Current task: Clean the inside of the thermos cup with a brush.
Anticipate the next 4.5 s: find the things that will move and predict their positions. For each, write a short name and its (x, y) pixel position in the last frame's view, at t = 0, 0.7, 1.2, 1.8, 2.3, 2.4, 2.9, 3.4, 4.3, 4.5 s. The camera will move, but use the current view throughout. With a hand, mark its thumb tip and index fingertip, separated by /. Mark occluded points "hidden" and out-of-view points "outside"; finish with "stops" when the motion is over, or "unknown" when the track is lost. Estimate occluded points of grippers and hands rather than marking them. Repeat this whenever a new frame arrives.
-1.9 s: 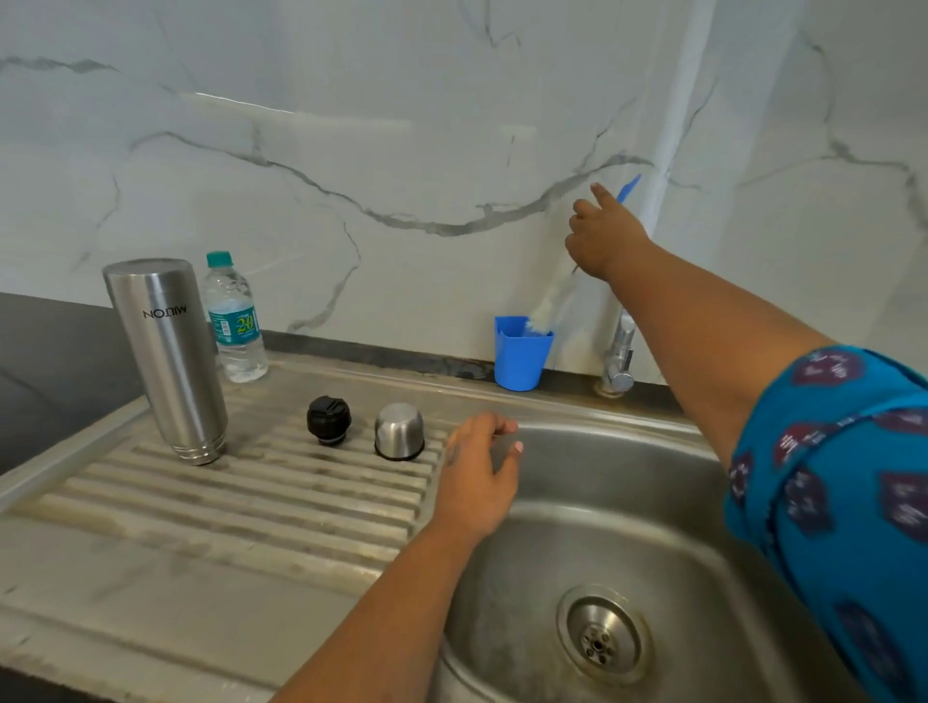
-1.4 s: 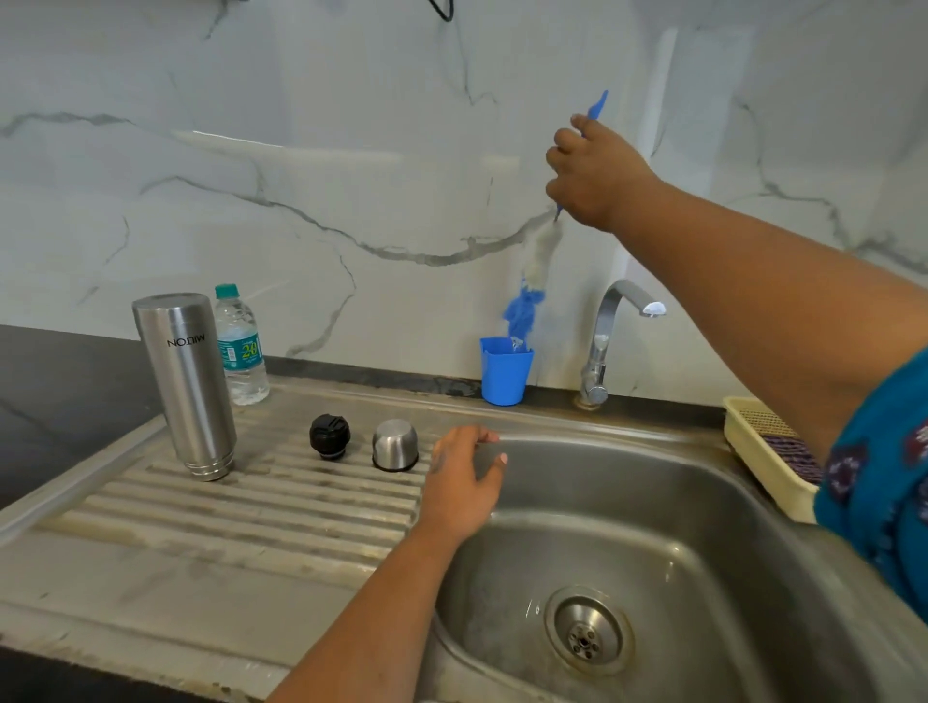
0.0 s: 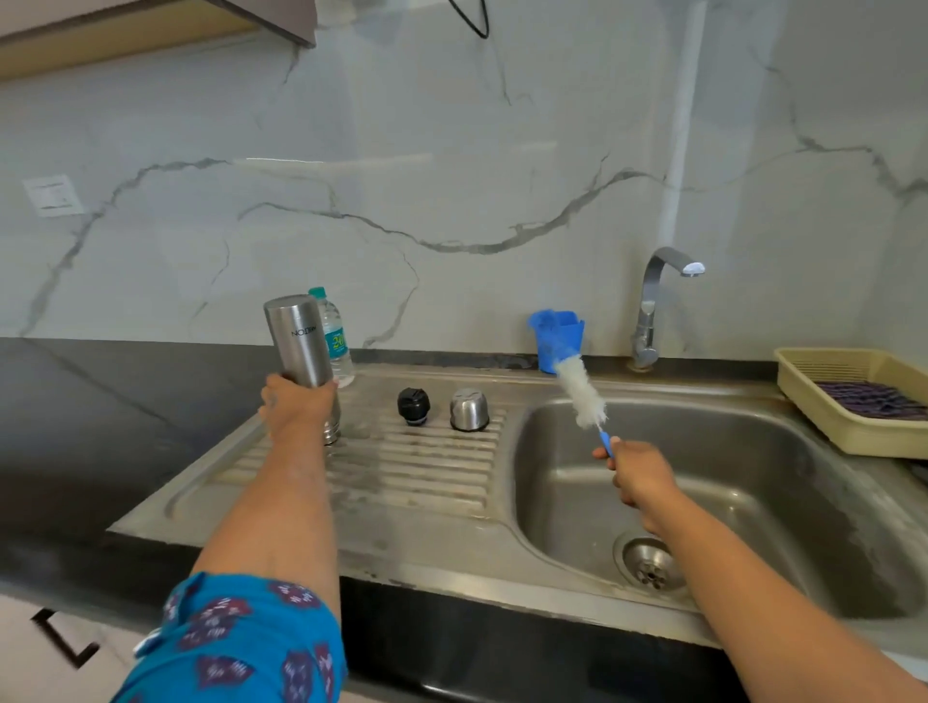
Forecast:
stainless steel thermos: (304, 365) (419, 359) (594, 409) (555, 390) (493, 338) (484, 333) (490, 329) (506, 344) (546, 380) (551, 384)
blue and white bottle brush: (592, 413) (608, 402) (692, 425) (738, 461) (759, 453) (757, 448) (742, 466) (680, 478) (642, 428) (629, 453)
left hand: (339, 380)/(286, 383) (466, 394)/(425, 367) (596, 467)/(602, 387) (547, 348)/(556, 383) (496, 296)/(497, 339) (484, 292)/(493, 334) (495, 291)/(500, 335) (537, 312)/(510, 341) (561, 359)/(549, 376) (554, 364)/(555, 378)
right hand: (617, 437)/(595, 456) (630, 428)/(606, 447) (709, 449)/(682, 469) (755, 480)/(734, 502) (780, 485)/(780, 506) (778, 484)/(776, 504) (765, 498)/(755, 513) (749, 537)/(739, 509) (662, 475)/(673, 476) (638, 457)/(640, 485)

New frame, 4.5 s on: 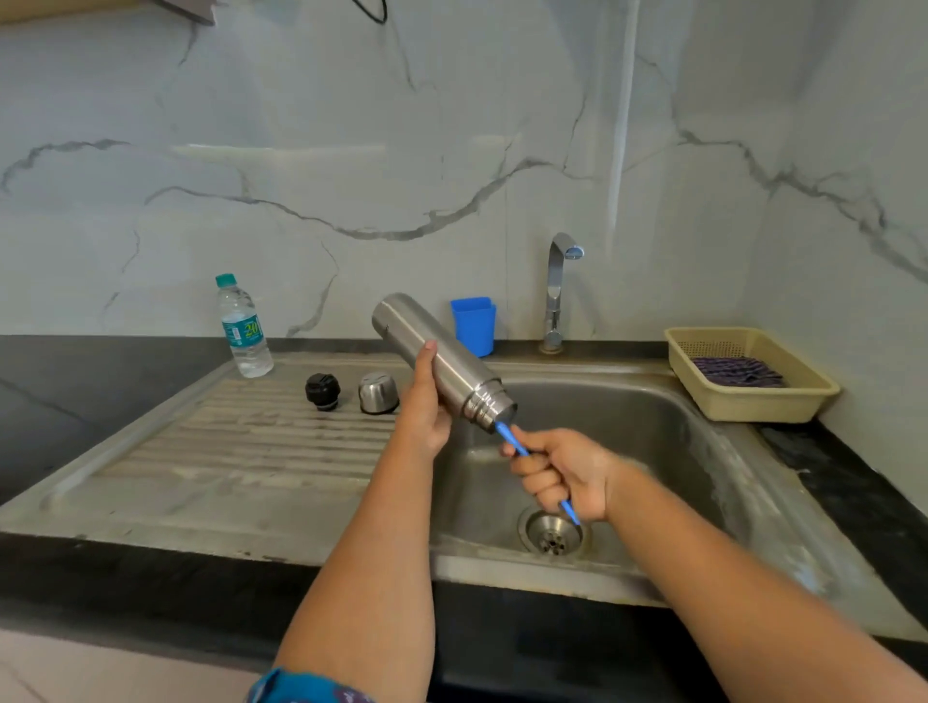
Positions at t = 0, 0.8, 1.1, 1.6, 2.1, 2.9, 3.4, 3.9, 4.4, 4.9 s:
stainless steel thermos: (441, 361) (427, 356) (442, 347) (458, 347) (447, 357) (427, 351) (433, 348) (442, 341) (429, 331) (422, 342)
blue and white bottle brush: (496, 422) (491, 421) (518, 411) (518, 418) (505, 418) (496, 404) (492, 408) (501, 406) (492, 403) (488, 398)
left hand: (439, 341)/(448, 356) (434, 335)/(443, 350) (452, 330)/(452, 339) (466, 346)/(466, 349) (454, 351)/(453, 360) (430, 346)/(432, 354) (434, 339)/(447, 344) (468, 343)/(466, 351) (447, 341)/(439, 348) (448, 341)/(443, 353)
right hand: (512, 426)/(508, 452) (504, 422)/(497, 449) (522, 420)/(541, 433) (524, 418)/(527, 444) (507, 419)/(507, 455) (520, 411)/(517, 435) (511, 412)/(508, 434) (519, 410)/(514, 437) (511, 411)/(508, 447) (515, 409)/(515, 447)

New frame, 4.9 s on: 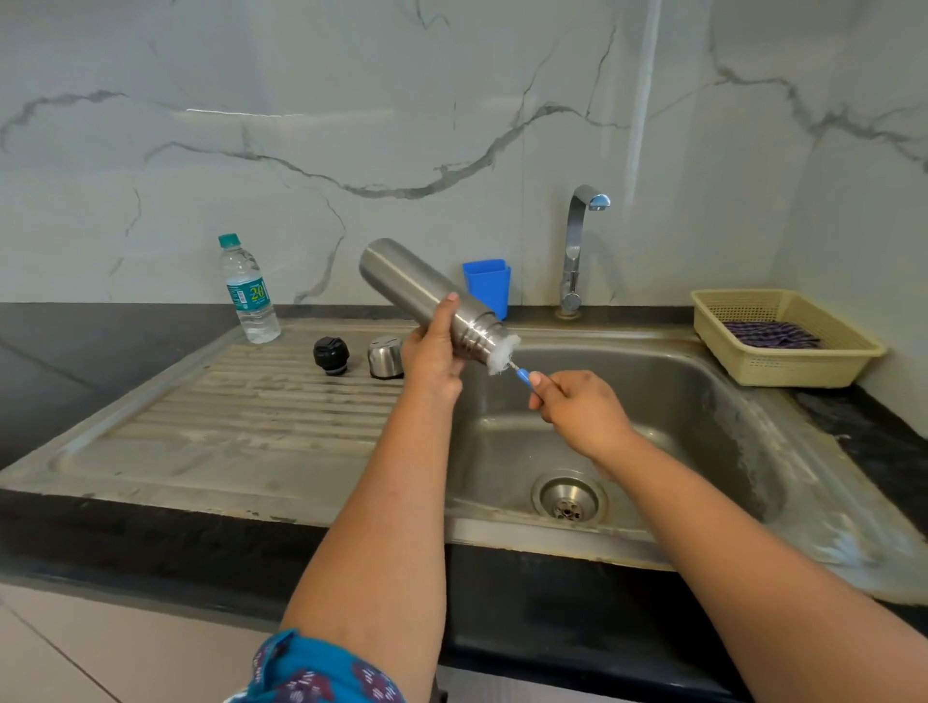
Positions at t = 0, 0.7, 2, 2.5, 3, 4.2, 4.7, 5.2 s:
stainless steel thermos: (434, 303) (467, 294) (458, 300) (472, 306) (472, 299) (470, 295) (463, 277) (472, 301)
blue and white bottle brush: (505, 359) (522, 365) (519, 366) (536, 372) (526, 369) (535, 362) (536, 356) (536, 366)
left hand: (461, 301)/(456, 315) (482, 302)/(484, 312) (471, 303)/(474, 315) (499, 311)/(497, 325) (492, 310)/(496, 322) (496, 302)/(489, 312) (481, 289)/(471, 302) (482, 298)/(479, 317)
right hand: (533, 371)/(533, 410) (533, 368)/(526, 402) (533, 370)/(523, 397) (550, 375)/(545, 400) (535, 373)/(530, 399) (543, 370)/(553, 403) (547, 369)/(552, 397) (544, 374)/(542, 401)

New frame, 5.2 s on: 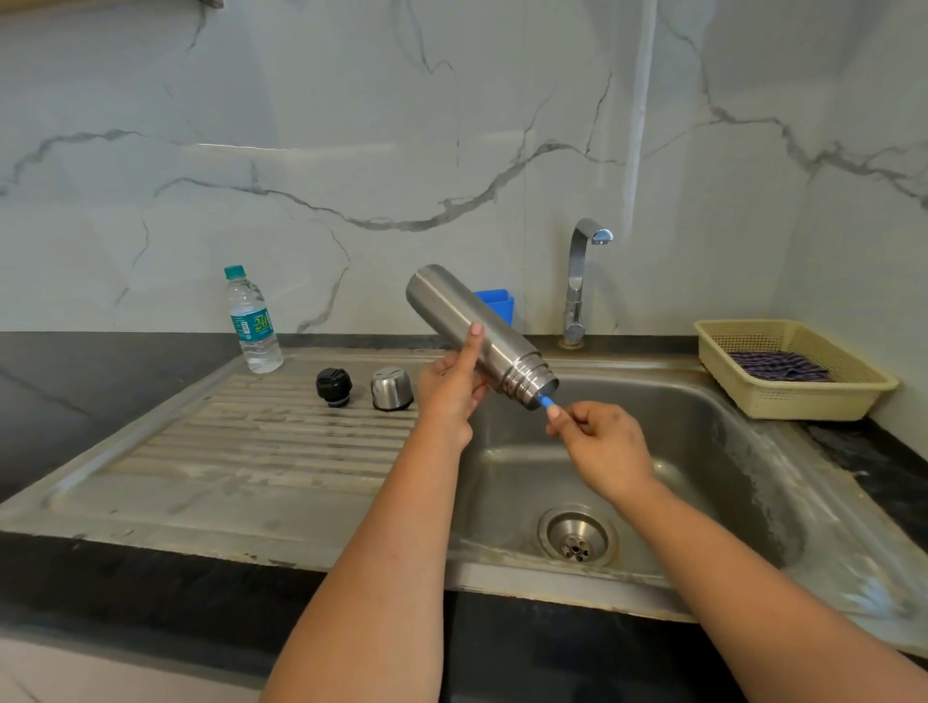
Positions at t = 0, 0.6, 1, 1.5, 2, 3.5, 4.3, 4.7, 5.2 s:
stainless steel thermos: (478, 333) (462, 342) (466, 340) (457, 347) (438, 345) (483, 334) (461, 311) (431, 334) (408, 340)
blue and white bottle brush: (544, 400) (525, 411) (532, 405) (527, 404) (516, 399) (545, 396) (529, 398) (522, 395) (510, 402)
left hand: (488, 331)/(485, 349) (489, 336)/(486, 346) (490, 338)/(480, 353) (472, 339)/(462, 357) (463, 338)/(453, 354) (496, 348)/(491, 356) (483, 335)/(481, 335) (474, 326)/(464, 338) (434, 335)/(423, 350)
right hand: (552, 408)/(551, 436) (538, 410)/(535, 442) (538, 406)/(531, 441) (538, 404)/(534, 439) (542, 406)/(549, 443) (559, 407)/(570, 440) (542, 400)/(542, 434) (538, 407)/(551, 419) (543, 414)/(541, 449)

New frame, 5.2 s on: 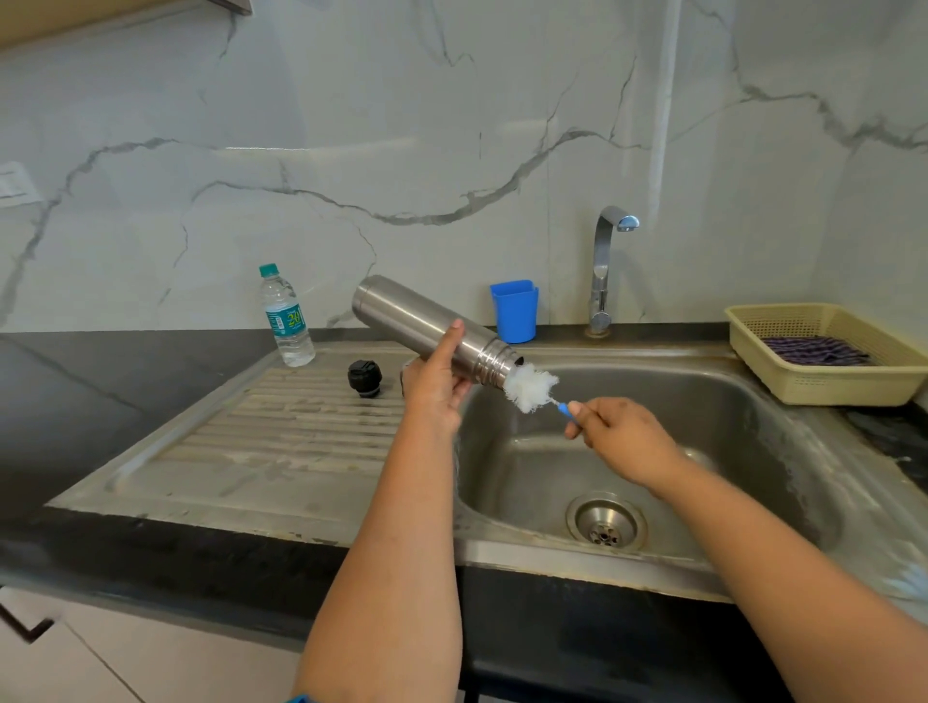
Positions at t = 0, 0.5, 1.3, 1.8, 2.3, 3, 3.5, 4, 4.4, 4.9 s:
stainless steel thermos: (436, 330) (428, 341) (388, 351) (383, 342) (389, 348) (376, 354) (401, 358) (431, 346) (434, 346) (440, 349)
blue and white bottle brush: (538, 390) (537, 377) (550, 401) (568, 410) (579, 399) (631, 406) (592, 297) (539, 244) (530, 229) (597, 280)
left hand: (462, 325)/(451, 341) (458, 324)/(447, 347) (414, 330)/(407, 358) (407, 327)/(399, 351) (416, 328)/(408, 353) (406, 336)/(389, 361) (439, 342)/(425, 362) (471, 344)/(441, 357) (470, 341)/(438, 355) (481, 343)/(449, 359)
right hand: (571, 401)/(569, 435) (579, 382)/(595, 407) (597, 409)/(620, 438) (608, 419)/(617, 459) (620, 405)/(638, 446) (667, 416)/(681, 461) (640, 305)/(633, 298) (574, 225)/(569, 228) (550, 200)/(554, 205) (652, 290)/(646, 284)

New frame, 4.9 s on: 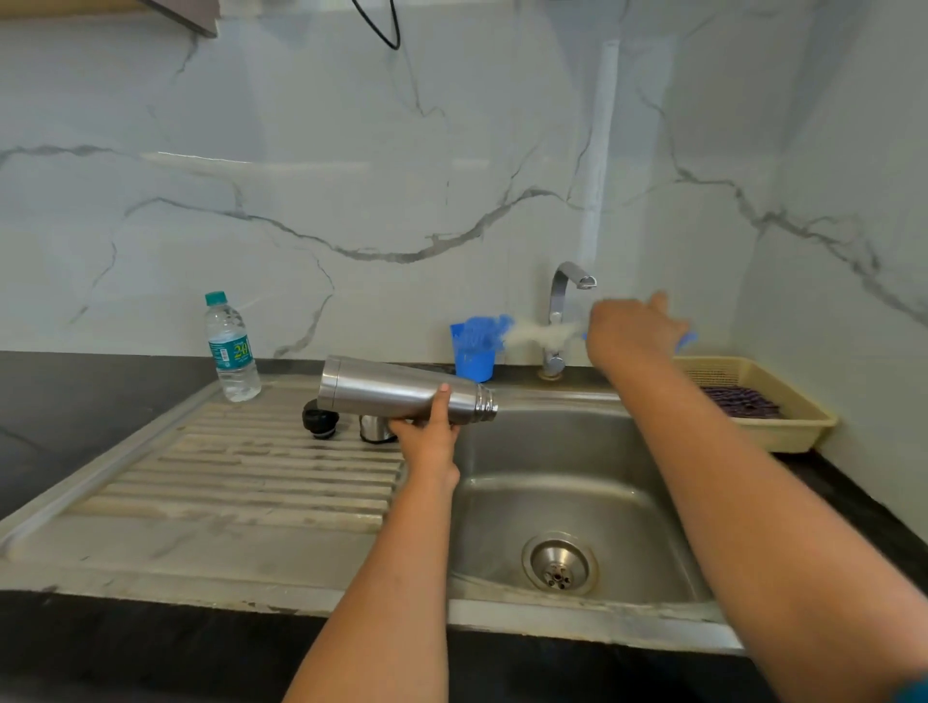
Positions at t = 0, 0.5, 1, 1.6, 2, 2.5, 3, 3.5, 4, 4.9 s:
stainless steel thermos: (406, 393) (382, 426) (364, 425) (391, 398) (405, 394) (419, 382) (413, 377) (418, 376) (398, 393) (406, 386)
blue and white bottle brush: (560, 335) (578, 478) (551, 495) (553, 461) (568, 469) (565, 464) (563, 470) (584, 472) (559, 469) (564, 473)
left hand: (449, 390)/(414, 402) (421, 400)/(398, 425) (412, 395)/(386, 421) (435, 390)/(409, 405) (456, 390)/(419, 396) (456, 392)/(413, 393) (448, 392)/(410, 389) (435, 379)/(428, 385) (426, 378)/(422, 384) (433, 375)/(411, 390)
right hand: (610, 347)/(604, 341) (616, 503)/(606, 500) (587, 519)/(581, 521) (582, 481)/(579, 485) (598, 490)/(594, 492) (593, 485)/(591, 489) (591, 495)/(588, 499) (614, 494)/(612, 502) (601, 497)/(593, 504) (591, 491)/(588, 509)

